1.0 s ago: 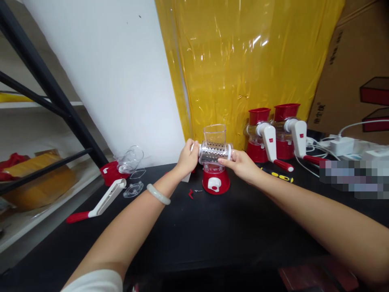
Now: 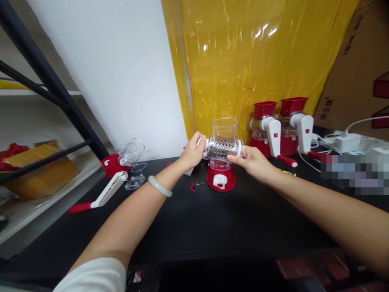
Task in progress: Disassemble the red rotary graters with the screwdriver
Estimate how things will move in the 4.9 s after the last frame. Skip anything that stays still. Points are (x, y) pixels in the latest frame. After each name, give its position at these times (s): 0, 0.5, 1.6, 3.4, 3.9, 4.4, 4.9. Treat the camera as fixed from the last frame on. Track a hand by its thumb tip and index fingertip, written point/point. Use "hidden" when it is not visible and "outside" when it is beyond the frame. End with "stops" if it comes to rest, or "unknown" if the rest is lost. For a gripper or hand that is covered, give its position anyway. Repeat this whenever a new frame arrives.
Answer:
white crank handle with red grip: (190, 168) (160, 160) (177, 191) (175, 195) (174, 197) (171, 193) (171, 193)
perforated steel grater drum: (224, 148) (249, 149) (224, 149) hidden hidden hidden hidden
clear plastic grater housing: (224, 142) (250, 143) (218, 144) stops
red grater base with white knob: (221, 177) (242, 179) (216, 178) stops
left hand: (205, 136)/(203, 144) (158, 119)/(168, 128) (192, 167)/(184, 173) (193, 171)/(191, 168) (195, 174)/(193, 170) (199, 173)/(202, 164) (206, 178)/(204, 165)
right hand: (227, 158)/(221, 150) (252, 152)/(251, 148) (227, 156)/(223, 150) unknown

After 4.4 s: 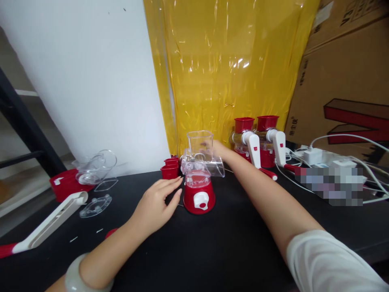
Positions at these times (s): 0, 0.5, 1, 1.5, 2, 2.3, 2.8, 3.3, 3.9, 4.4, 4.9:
clear plastic grater housing: (201, 157) (201, 157) (198, 162) (197, 161) (196, 160) (196, 160) (196, 159) (198, 157) (219, 158) (231, 162) (218, 175)
red grater base with white knob: (199, 196) (200, 197) (200, 197) (200, 197) (200, 197) (200, 197) (201, 196) (201, 196) (203, 191) (190, 186) (1, 203)
left hand: (179, 192)/(184, 180) (187, 197)/(186, 181) (189, 196)/(189, 186) (190, 197)/(189, 186) (189, 198)/(188, 186) (188, 197)/(188, 185) (186, 197)/(187, 186) (186, 198)/(187, 183) (190, 192)/(187, 168) (186, 183)/(176, 154) (26, 183)/outside
right hand: (201, 152)/(199, 148) (188, 118)/(197, 131) (185, 142)/(196, 140) (189, 145)/(192, 136) (194, 148)/(185, 128) (198, 145)/(188, 128) (201, 142)/(187, 136) (202, 139)/(191, 133) (220, 145)/(210, 127) (230, 147)/(216, 129) (215, 163)/(203, 145)

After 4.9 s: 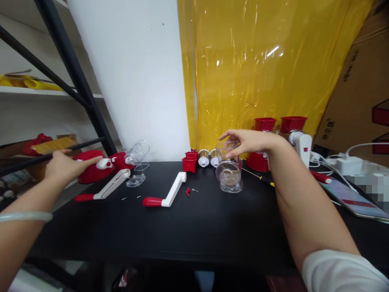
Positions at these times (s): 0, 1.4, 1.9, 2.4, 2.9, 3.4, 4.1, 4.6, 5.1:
white crank handle with red grip: (172, 193) (172, 193) (172, 193) (172, 193) (172, 193) (172, 195) (172, 196) (170, 197) (165, 200)
clear plastic grater housing: (230, 169) (229, 171) (224, 172) (219, 173) (216, 169) (225, 157) (230, 158) (229, 157) (227, 157)
red grater base with white knob: (93, 166) (101, 177) stops
left hand: (101, 156)/(72, 153) (113, 166)/(97, 163) (107, 172)/(94, 162) (134, 156)/(113, 133) (194, 179)/(189, 157) (192, 179)/(187, 170) (193, 182)/(190, 171) stops
right hand: (227, 157)/(219, 141) (226, 160)/(218, 145) (222, 165)/(214, 149) (216, 165)/(210, 150) (211, 162)/(210, 145) (218, 145)/(225, 131) (231, 151)/(225, 138) (234, 150)/(226, 139) (250, 155)/(254, 150)

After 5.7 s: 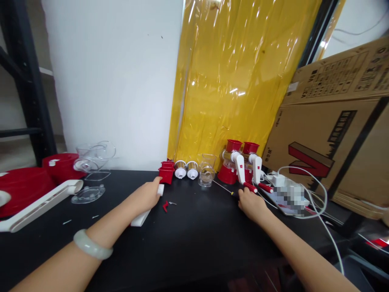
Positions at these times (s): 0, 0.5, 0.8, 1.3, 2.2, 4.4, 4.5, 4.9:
white crank handle with red grip: (145, 213) (148, 204) (152, 202) (154, 202) (154, 196) (150, 195) stops
clear plastic grater housing: (206, 172) (206, 172) (206, 172) (206, 172) (206, 172) (216, 145) stops
black and yellow screwdriver: (233, 193) (243, 179) (212, 169) (207, 166) (226, 165) (233, 135) stops
left hand: (159, 194)/(162, 181) (161, 186)/(165, 171) (160, 185)/(164, 172) (161, 187)/(163, 174) (160, 184)/(162, 173) stops
right hand: (242, 201)/(242, 198) (254, 191)/(262, 191) (213, 176)/(216, 181) (209, 174)/(210, 177) (225, 171)/(226, 170) (224, 140)/(222, 141) (225, 141)/(224, 142) (224, 141)/(225, 143)

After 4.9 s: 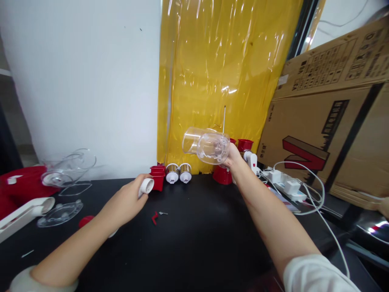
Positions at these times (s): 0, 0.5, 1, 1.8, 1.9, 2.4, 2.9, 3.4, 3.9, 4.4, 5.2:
white crank handle with red grip: (124, 216) (124, 214) (123, 216) (141, 200) (143, 198) (142, 201) (137, 210) (134, 214) (133, 221) (133, 225) (133, 230)
clear plastic grater housing: (207, 145) (212, 168) (205, 171) stops
black and yellow screwdriver: (224, 131) (213, 145) (208, 154) (204, 183) (202, 186) (200, 186) (199, 187) (200, 185) (200, 186) stops
left hand: (146, 192)/(151, 179) (147, 193)/(151, 180) (146, 194)/(151, 180) (146, 182)/(136, 164) (147, 182)/(137, 164) (148, 187)/(142, 173) (146, 191)/(149, 174) (146, 191)/(150, 176) (148, 195)/(153, 179) (149, 195)/(152, 179) (153, 200)/(154, 186)
right hand: (216, 139)/(217, 141) (212, 152)/(215, 152) (207, 161)/(208, 159) (204, 187)/(207, 184) (203, 189)/(205, 184) (201, 193)/(203, 186) (203, 191)/(205, 185) (218, 173)/(212, 181) (214, 174)/(214, 185) (216, 175)/(215, 185) (216, 177)/(215, 187)

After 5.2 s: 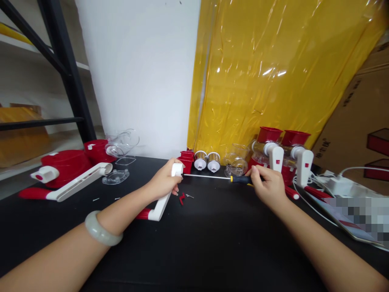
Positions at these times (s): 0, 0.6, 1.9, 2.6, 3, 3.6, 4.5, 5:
right hand: (252, 169)/(249, 181) (241, 169)/(244, 180) (243, 172)/(249, 186) (246, 174)/(249, 183) (246, 175)/(251, 183) (243, 164)/(243, 178) (247, 168)/(252, 183) (249, 169)/(256, 182)

